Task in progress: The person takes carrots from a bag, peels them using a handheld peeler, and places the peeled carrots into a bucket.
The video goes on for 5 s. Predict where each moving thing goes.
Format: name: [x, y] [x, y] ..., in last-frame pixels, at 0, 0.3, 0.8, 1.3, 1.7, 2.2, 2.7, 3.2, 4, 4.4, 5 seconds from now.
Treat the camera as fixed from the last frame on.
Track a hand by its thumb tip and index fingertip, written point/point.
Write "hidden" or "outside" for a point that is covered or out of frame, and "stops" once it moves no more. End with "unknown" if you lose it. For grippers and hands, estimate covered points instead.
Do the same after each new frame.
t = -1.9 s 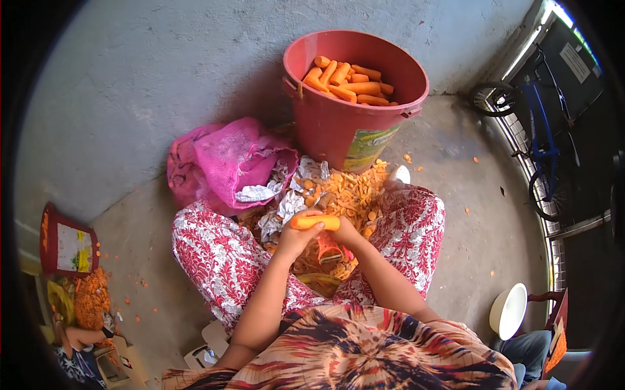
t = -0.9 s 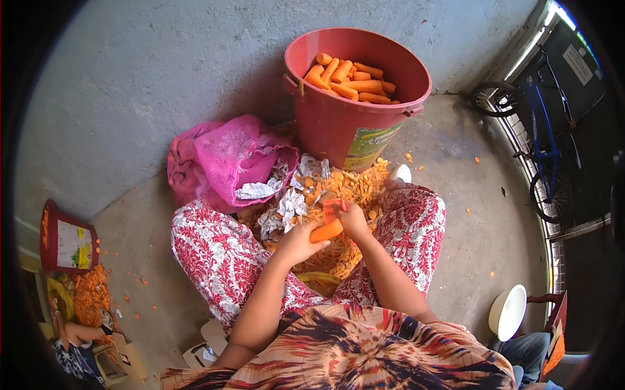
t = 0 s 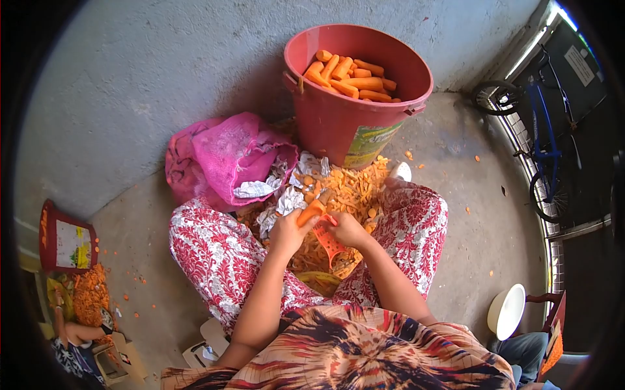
small peeled carrot: [309, 214] [310, 216] [316, 228] [319, 218] [345, 53] [337, 87] [337, 87] [337, 87] hidden hidden hidden
orange plastic peeler: [330, 244] [329, 243] [335, 242] [326, 251] [321, 256] [315, 250] [309, 247] [308, 247] [308, 248] [306, 244] [305, 243]
left hand: [318, 217]/[302, 220] [316, 220]/[305, 222] [312, 212]/[320, 237] [329, 215]/[318, 220] [331, 50]/[327, 48] [228, 156]/[228, 162] [201, 169]/[200, 171] [214, 177]/[214, 176] [210, 169]/[207, 171] [206, 157]/[206, 161] [211, 152]/[210, 158]
right hand: [327, 225]/[326, 224] [323, 224]/[326, 227] [328, 223]/[324, 217] [316, 235]/[318, 239] [310, 242]/[317, 246] [305, 237]/[310, 240] [304, 235]/[306, 236] stops

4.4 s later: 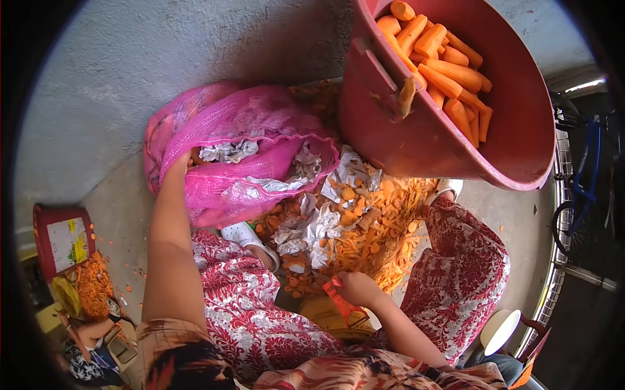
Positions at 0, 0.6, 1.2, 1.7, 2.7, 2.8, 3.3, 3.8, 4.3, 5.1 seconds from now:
large thick carrot: hidden hidden [232, 162] [288, 305] [375, 360] [374, 361] [372, 347] [381, 355] [368, 359] [365, 352]
orange plastic peeler: [344, 301] [343, 301] [345, 302] [356, 311] [404, 364] [399, 359] [433, 333] [461, 297] [383, 356] [396, 352]
small red-handled knife: hidden hidden hidden hidden [454, 344] [444, 341] [471, 321] [490, 293] [415, 341] [440, 336]
left hand: [203, 146]/[203, 147] [209, 138]/[209, 142] [231, 151]/[228, 148] [246, 291]/[275, 271] [380, 339]/[401, 340] [381, 340]/[402, 342] [369, 335]/[389, 341] [380, 345]/[395, 351] [374, 340]/[393, 338] [366, 333]/[383, 335]
right hand: [340, 285]/[342, 283] [339, 286]/[342, 282] [344, 288]/[343, 283] [355, 297]/[354, 290] [441, 348]/[427, 348] [432, 344]/[422, 343] [466, 320]/[455, 323] [486, 292]/[479, 293] [406, 340]/[409, 344] [408, 346]/[417, 335]

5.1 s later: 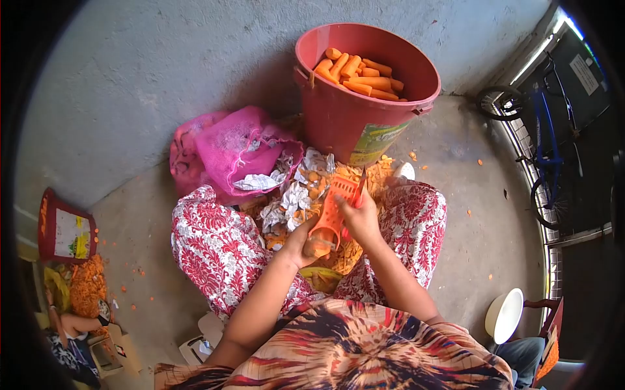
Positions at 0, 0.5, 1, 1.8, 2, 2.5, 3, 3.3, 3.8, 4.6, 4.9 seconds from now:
large thick carrot: [320, 243] [329, 235] [323, 249] [333, 243] [327, 237] [324, 236] [334, 237] [328, 234] [331, 239] [327, 221] [329, 203]
orange plastic peeler: [333, 210] [386, 172] [330, 222] [414, 162] [371, 185] [392, 176] [369, 180] [368, 186] [402, 168] [368, 186] [359, 186]
small red-handled knife: [360, 187] [355, 199] [351, 210] [388, 185] [397, 179] [411, 173] [389, 175] [396, 177] [422, 171] [395, 177] [399, 172]
left hand: [315, 215]/[331, 222] [322, 222]/[336, 233] [322, 220]/[337, 225] [325, 227]/[336, 240] [322, 220]/[331, 227] [320, 223]/[328, 227] [321, 228]/[326, 232] [320, 220]/[335, 231] [322, 227]/[336, 239] [318, 208]/[334, 214] [323, 183]/[346, 188]
right hand: [337, 194]/[343, 190] [391, 162]/[393, 163] [337, 204]/[344, 201] [417, 154]/[418, 157] [380, 172]/[383, 176] [400, 166]/[400, 164] [379, 168]/[382, 172] [375, 175]/[377, 173] [406, 162]/[408, 161] [381, 173]/[382, 172] [373, 169]/[370, 163]

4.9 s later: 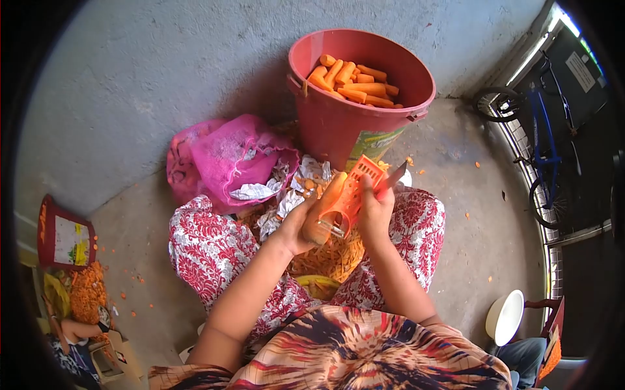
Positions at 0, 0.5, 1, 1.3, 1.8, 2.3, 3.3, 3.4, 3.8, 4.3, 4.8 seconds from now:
large thick carrot: [322, 212] [321, 231] [329, 219] [325, 221] [330, 234] [321, 238] [321, 242] [322, 243] [329, 238] [319, 249] [328, 233]
orange plastic peeler: [352, 195] [338, 203] [368, 175] [391, 170] [409, 166] [333, 209] [329, 215] [329, 217] [395, 168] [326, 222] [379, 181]
small red-handled knife: [392, 179] [378, 190] [399, 169] [423, 167] [430, 165] [366, 191] [357, 199] [354, 203] [416, 168] [350, 208] [409, 171]
left hand: [316, 193]/[339, 196] [323, 196]/[340, 195] [323, 201]/[338, 205] [319, 204]/[335, 208] [325, 217]/[339, 223] [319, 204]/[337, 204] [318, 206]/[335, 205] [318, 207]/[336, 206] [326, 217]/[340, 228] [320, 211]/[336, 211] [321, 214]/[339, 222]
right hand: [365, 177]/[363, 171] [352, 185]/[354, 180] [384, 162]/[388, 166] [400, 159]/[400, 159] [417, 154]/[417, 156] [345, 189]/[342, 187] [336, 196]/[342, 197] [334, 198]/[342, 201] [403, 159]/[401, 164] [333, 203]/[340, 207] [388, 169]/[387, 169]

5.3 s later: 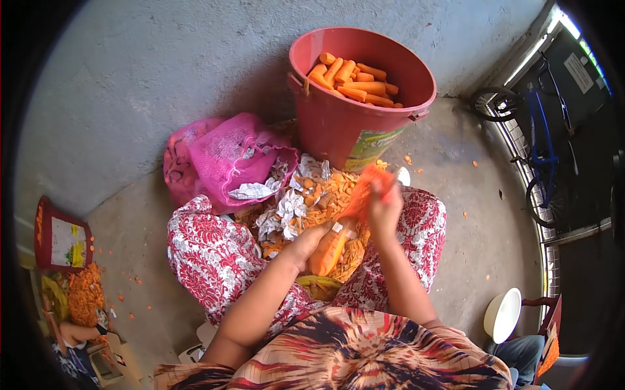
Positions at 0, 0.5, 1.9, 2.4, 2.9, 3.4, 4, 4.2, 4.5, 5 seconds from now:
large thick carrot: [328, 249] [326, 255] [330, 238] [324, 248] [324, 246] [332, 240] [319, 213] [314, 210] [316, 212] [331, 226]
orange plastic peeler: [361, 198] [338, 219] [378, 192] [347, 210] [350, 208] [399, 181] [375, 199] [347, 240] [342, 240] [346, 242]
small red-handled knife: [390, 186] [364, 204] [407, 182] [374, 198] [384, 193] [419, 179] [399, 193] [344, 216] stops
left hand: [330, 222]/[345, 232] [329, 216]/[346, 223] [325, 218]/[340, 228] [328, 219]/[344, 229] [325, 220]/[342, 227] [329, 223]/[343, 237] [327, 223]/[315, 207] [319, 218]/[306, 209] [318, 221]/[307, 212] [336, 231]/[328, 215]
right hand: [375, 182]/[378, 187] [348, 199]/[353, 203] [391, 180]/[391, 176] [366, 191]/[367, 185] [362, 191]/[362, 188] [410, 171]/[409, 176] [379, 187]/[381, 189] [348, 222]/[350, 219] [338, 222]/[346, 222] [339, 227]/[342, 227]

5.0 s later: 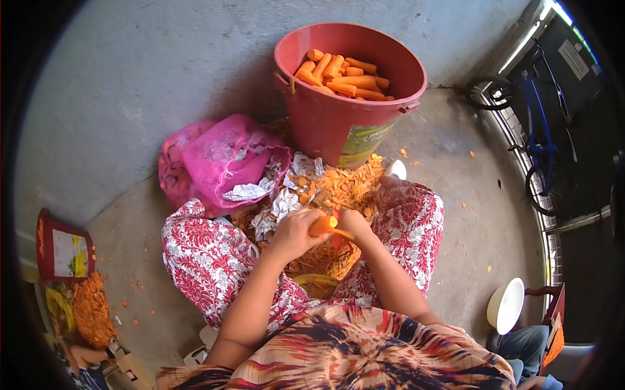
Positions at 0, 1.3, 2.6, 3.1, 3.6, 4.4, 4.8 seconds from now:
large thick carrot: [321, 226] [327, 216] [306, 204] [310, 209] [313, 217] [309, 216] [328, 223]
orange plastic peeler: [340, 241] [358, 200] [330, 233] [332, 238] [333, 243] [338, 212] [343, 199]
small red-handled knife: [334, 214] [373, 184] [329, 212] [330, 208] [331, 215] [348, 198] [370, 179]
left hand: [326, 231]/[318, 215] [320, 232]/[320, 213] [310, 218]/[296, 206] [317, 223]/[299, 210] [318, 229]/[304, 212] [319, 224]/[320, 210] [338, 237]/[330, 216]
right hand: [332, 226]/[335, 225] [359, 186]/[354, 187] [328, 219]/[333, 220] [328, 216]/[331, 219] [330, 225]/[328, 226] [345, 200]/[346, 201] [361, 178]/[356, 179]

